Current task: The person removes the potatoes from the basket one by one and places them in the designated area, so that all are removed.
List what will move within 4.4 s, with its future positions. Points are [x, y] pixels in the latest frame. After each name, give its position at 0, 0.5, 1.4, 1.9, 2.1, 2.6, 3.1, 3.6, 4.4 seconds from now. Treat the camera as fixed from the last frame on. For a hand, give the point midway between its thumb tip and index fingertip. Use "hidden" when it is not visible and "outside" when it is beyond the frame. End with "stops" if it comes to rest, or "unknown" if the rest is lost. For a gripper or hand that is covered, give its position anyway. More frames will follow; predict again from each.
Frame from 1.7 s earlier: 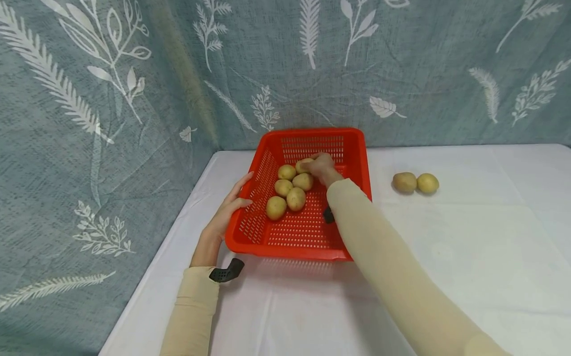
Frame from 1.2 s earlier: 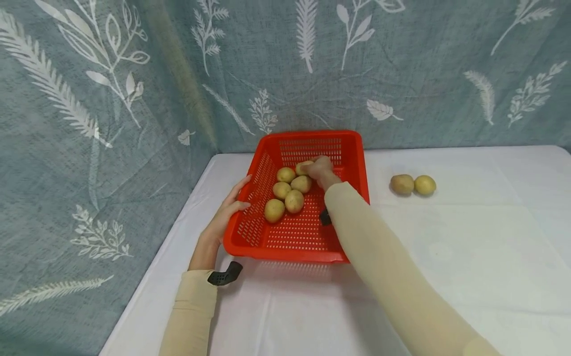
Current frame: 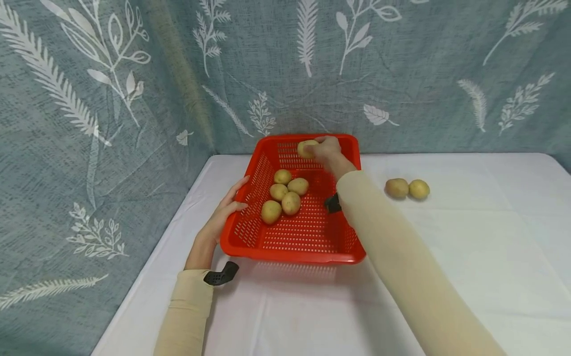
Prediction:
large oval yellow potato: [308, 149] [317, 138] [355, 126] [384, 127] [395, 131] [421, 145] [440, 166] [442, 185] [444, 188]
right hand: [299, 145] [308, 132] [344, 122] [372, 123] [383, 126] [407, 140] [427, 161] [428, 177] [430, 180]

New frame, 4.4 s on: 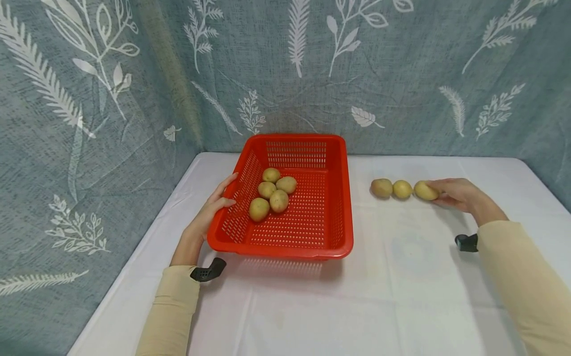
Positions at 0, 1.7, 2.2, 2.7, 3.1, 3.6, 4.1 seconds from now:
right hand: [414, 183] [433, 169] [430, 151] [418, 136] [401, 128] [370, 122] [346, 121]

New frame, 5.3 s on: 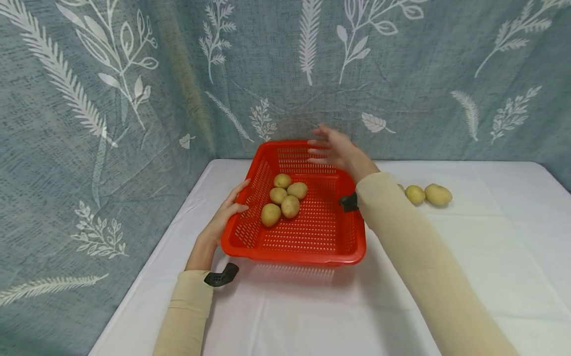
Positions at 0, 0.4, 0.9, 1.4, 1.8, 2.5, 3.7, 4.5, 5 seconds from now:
oblong tan potato: [297, 191] [297, 191] [297, 191] [297, 191] [297, 191] [297, 190] [297, 185] [309, 163] [333, 143]
right hand: [304, 131] [293, 138] [288, 145] [289, 152] [289, 159] [278, 186] [281, 182] [295, 160] [318, 139]

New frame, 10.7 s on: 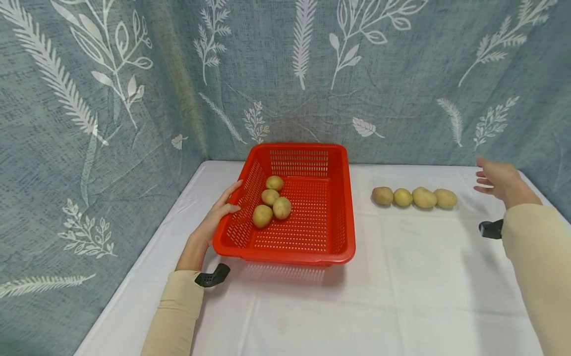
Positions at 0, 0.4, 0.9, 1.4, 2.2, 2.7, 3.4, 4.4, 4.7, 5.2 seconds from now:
right hand: [463, 161] [452, 145] [430, 133] [400, 129] [362, 133] [342, 134] [311, 136] [282, 150] [273, 155] [268, 159]

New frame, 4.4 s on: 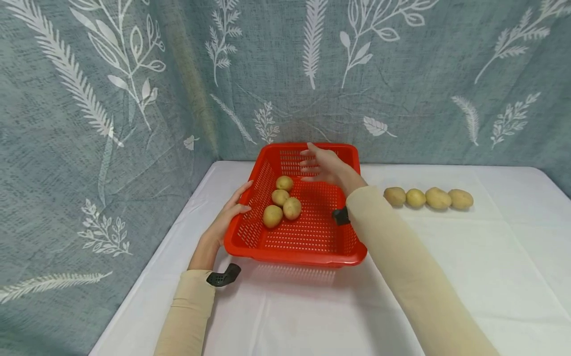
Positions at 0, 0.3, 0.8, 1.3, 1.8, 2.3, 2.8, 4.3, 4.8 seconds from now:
right hand: [292, 150] [283, 155] [277, 159] [281, 161] [284, 169] [280, 187] [279, 193] [276, 208] [277, 206]

